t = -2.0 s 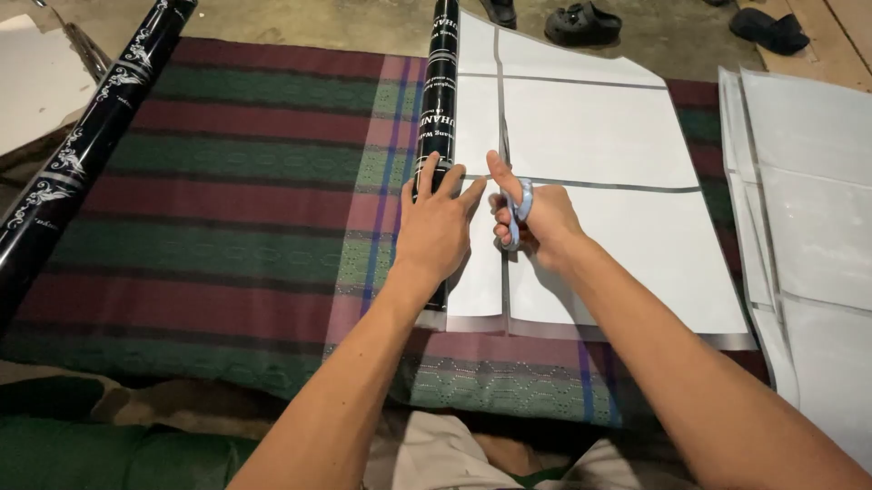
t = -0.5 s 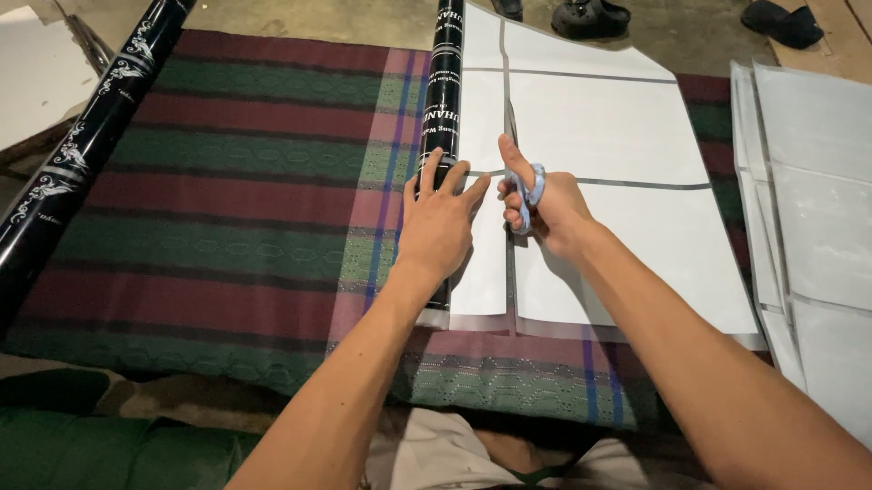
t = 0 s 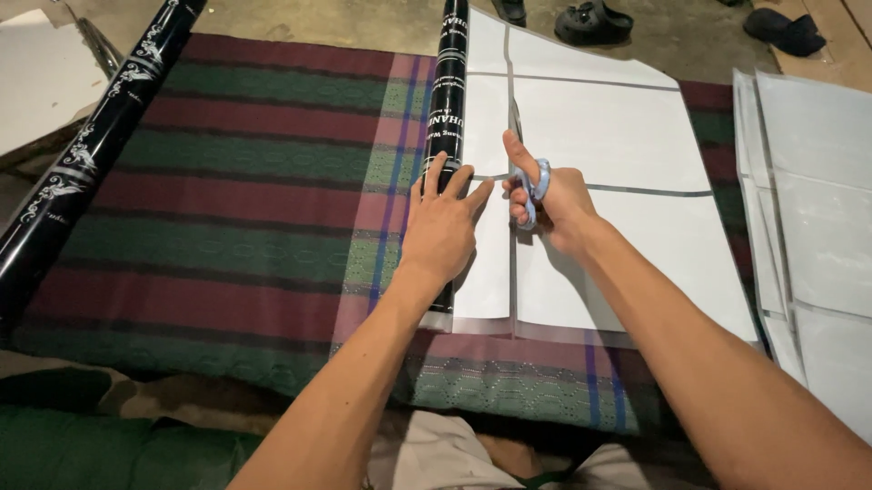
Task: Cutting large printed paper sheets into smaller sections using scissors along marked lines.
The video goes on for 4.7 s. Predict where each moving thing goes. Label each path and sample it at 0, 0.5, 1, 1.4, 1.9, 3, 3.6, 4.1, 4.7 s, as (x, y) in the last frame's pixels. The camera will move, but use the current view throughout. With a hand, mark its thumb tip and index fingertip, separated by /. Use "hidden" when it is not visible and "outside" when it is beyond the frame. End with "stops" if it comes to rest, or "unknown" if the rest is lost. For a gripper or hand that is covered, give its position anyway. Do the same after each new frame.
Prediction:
blue-handled scissors: (522, 166) (519, 157) (518, 143) (515, 144) (516, 131) (516, 114) (519, 139) (537, 197) (712, 138)
black printed roll with white lettering: (446, 136) (445, 137) (445, 137) (444, 136) (445, 135) (445, 132) (440, 151) (427, 166) (433, 166)
white three-panel sheet: (609, 144) (609, 144) (609, 144) (609, 144) (609, 144) (609, 144) (609, 144) (609, 144) (597, 157)
left hand: (459, 220)/(490, 186) (460, 221)/(490, 188) (458, 219)/(489, 189) (457, 218)/(488, 188) (458, 217)/(489, 188) (455, 218)/(486, 184) (437, 239)/(471, 221) (433, 253)/(456, 230) (461, 230)/(467, 216)
right hand: (502, 132)/(504, 188) (498, 123)/(502, 178) (499, 109)/(504, 164) (493, 108)/(500, 162) (494, 98)/(504, 149) (501, 74)/(507, 130) (498, 105)/(501, 157) (499, 206)/(529, 237) (657, 155)/(729, 165)

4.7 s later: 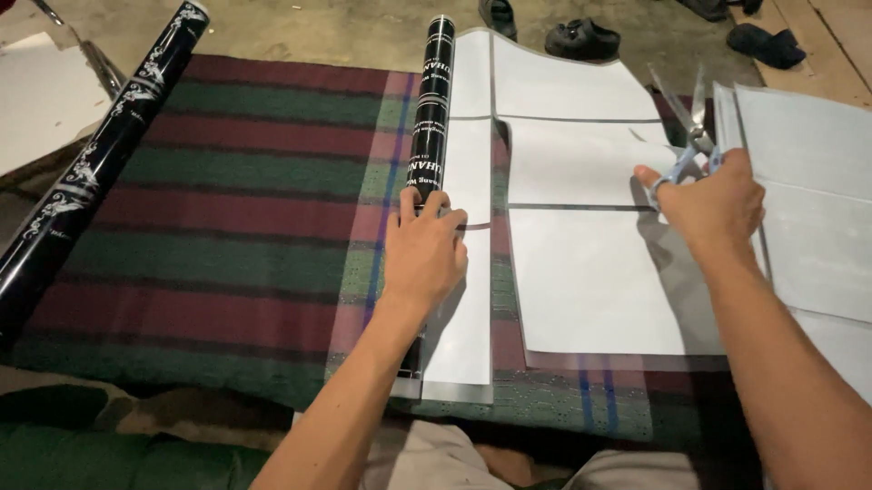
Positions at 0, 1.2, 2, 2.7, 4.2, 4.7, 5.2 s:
blue-handled scissors: (692, 150) (706, 159) (557, 173) (552, 211) (509, 203) (508, 185) (509, 171)
black printed roll with white lettering: (425, 180) (438, 174) (431, 183) (434, 238) (435, 229) stops
white three-panel sheet: (583, 169) (583, 180) (594, 188) (608, 224) stops
left hand: (454, 241)/(459, 228) (473, 210)/(480, 210) (440, 220)/(445, 166) (463, 225)/(461, 180) (489, 210)/(462, 181) stops
right hand: (640, 167)/(710, 175) (673, 198)/(723, 192) (522, 219)/(575, 195) (523, 209)/(534, 237) (484, 176)/(496, 220) (484, 155)/(492, 203) (484, 140)/(489, 189)

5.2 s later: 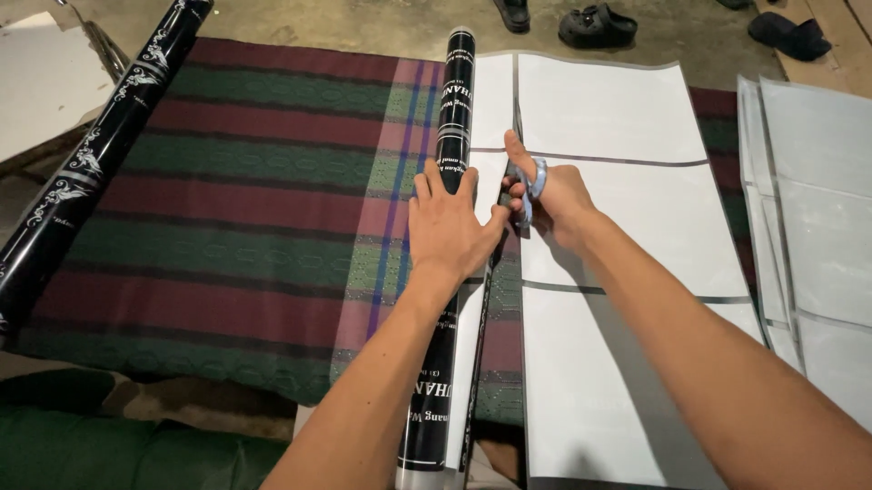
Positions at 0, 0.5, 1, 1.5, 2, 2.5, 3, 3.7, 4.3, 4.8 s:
blue-handled scissors: (525, 166) (522, 154) (523, 156) (526, 144) (527, 137) (526, 124) (526, 118) (523, 116) (524, 105) (521, 95)
black printed roll with white lettering: (447, 222) (444, 219) (450, 214) (466, 203) (468, 194) (464, 188) (469, 177) (463, 174) (461, 169) (455, 168)
right hand: (500, 133)/(502, 184) (502, 119)/(504, 173) (505, 122)/(506, 171) (509, 112)/(508, 165) (507, 108)/(507, 159) (509, 90)/(508, 145) (511, 85)/(508, 140) (503, 84)/(508, 134) (503, 70)/(507, 123) (502, 61)/(517, 98)

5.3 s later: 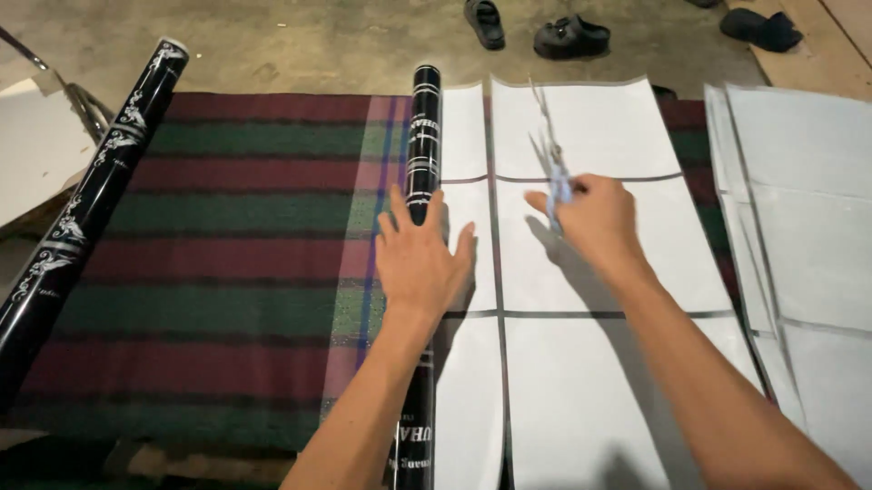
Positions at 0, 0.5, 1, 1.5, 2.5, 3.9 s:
blue-handled scissors: (556, 163) (712, 241) (749, 239) outside outside (486, 232)
black printed roll with white lettering: (420, 248) (417, 278) (425, 299) stops
white three-panel sheet: (597, 245) (601, 250) (634, 260) outside outside (851, 279)
left hand: (468, 225)/(436, 192) (517, 273)/(492, 232) (546, 283)/(557, 247) (787, 248)/(803, 223) (791, 287)/(773, 253) (207, 278)/(157, 265)
right hand: (529, 195)/(554, 212) (680, 286)/(734, 263) (721, 297)/(755, 270) outside outside (461, 274)/(495, 261)

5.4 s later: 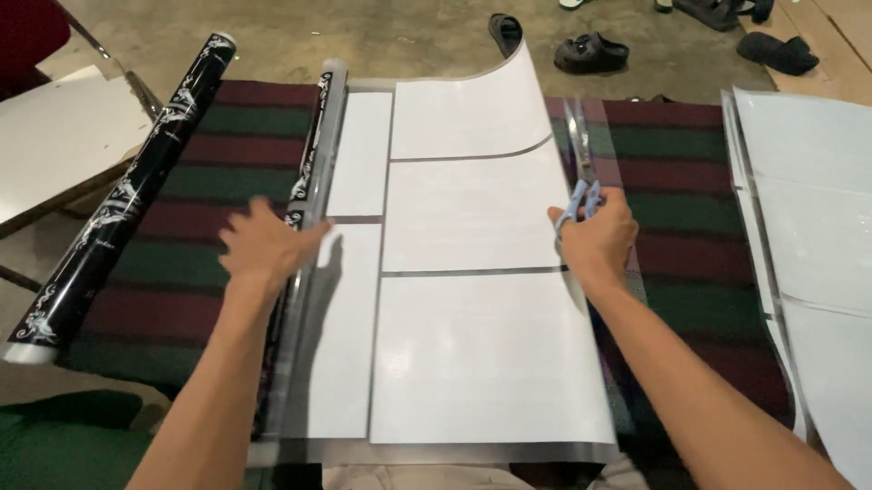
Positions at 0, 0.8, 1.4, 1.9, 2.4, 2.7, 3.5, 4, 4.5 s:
blue-handled scissors: (585, 180) (667, 191) (740, 150) (581, 194) (592, 190) (593, 185) (588, 210) (591, 176) (564, 240)
black printed roll with white lettering: (297, 225) (468, 218) (525, 166) (511, 167) (482, 160) (478, 155) (485, 142) (478, 119) (486, 103)
left hand: (332, 222)/(263, 210) (464, 261)/(438, 202) (512, 199)/(514, 155) (496, 190)/(496, 160) (466, 210)/(448, 165) (466, 204)/(461, 166) (477, 251)/(475, 199) (482, 233)/(482, 200) (480, 197)/(484, 169)
right hand: (552, 215)/(589, 201) (633, 235)/(675, 220) (698, 183)/(748, 174) (546, 239)/(588, 209) (557, 230)/(599, 210) (559, 222)/(600, 207) (554, 248)/(606, 221) (553, 216)/(595, 190) (527, 260)/(545, 270)

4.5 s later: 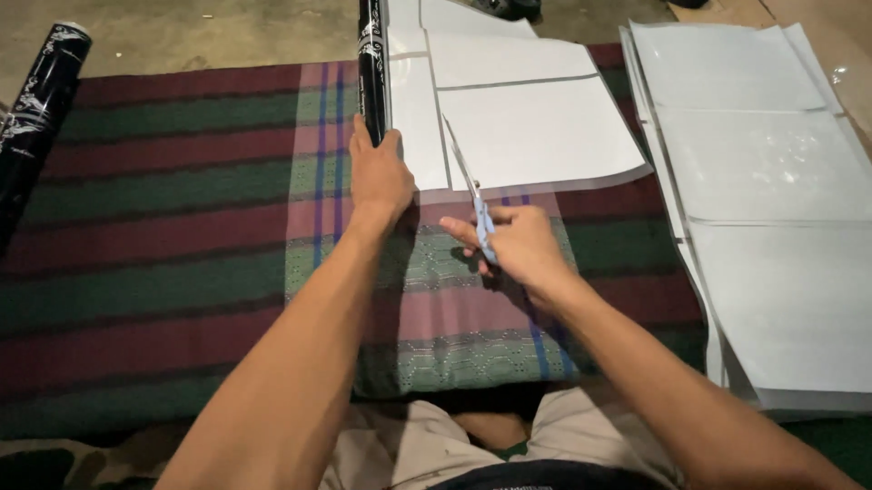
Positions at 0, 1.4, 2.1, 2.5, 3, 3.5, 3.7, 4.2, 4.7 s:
blue-handled scissors: (476, 197) (475, 267) (464, 250) (464, 248) (466, 248) (466, 250) (465, 250) (461, 233) (457, 219)
black printed roll with white lettering: (372, 61) (366, 76) (366, 77) (367, 77) (368, 86) stops
left hand: (397, 167)/(396, 137) (394, 152)/(399, 130) (411, 150)/(401, 132) (415, 152)/(402, 132) (425, 157)/(401, 132) stops
right hand: (439, 224)/(464, 232) (449, 243)/(451, 301) (433, 235)/(443, 284) (436, 235)/(442, 283) (437, 235)/(445, 284) (438, 242)/(453, 285) (437, 246)/(453, 287) (433, 226)/(451, 266) (428, 206)/(444, 250)

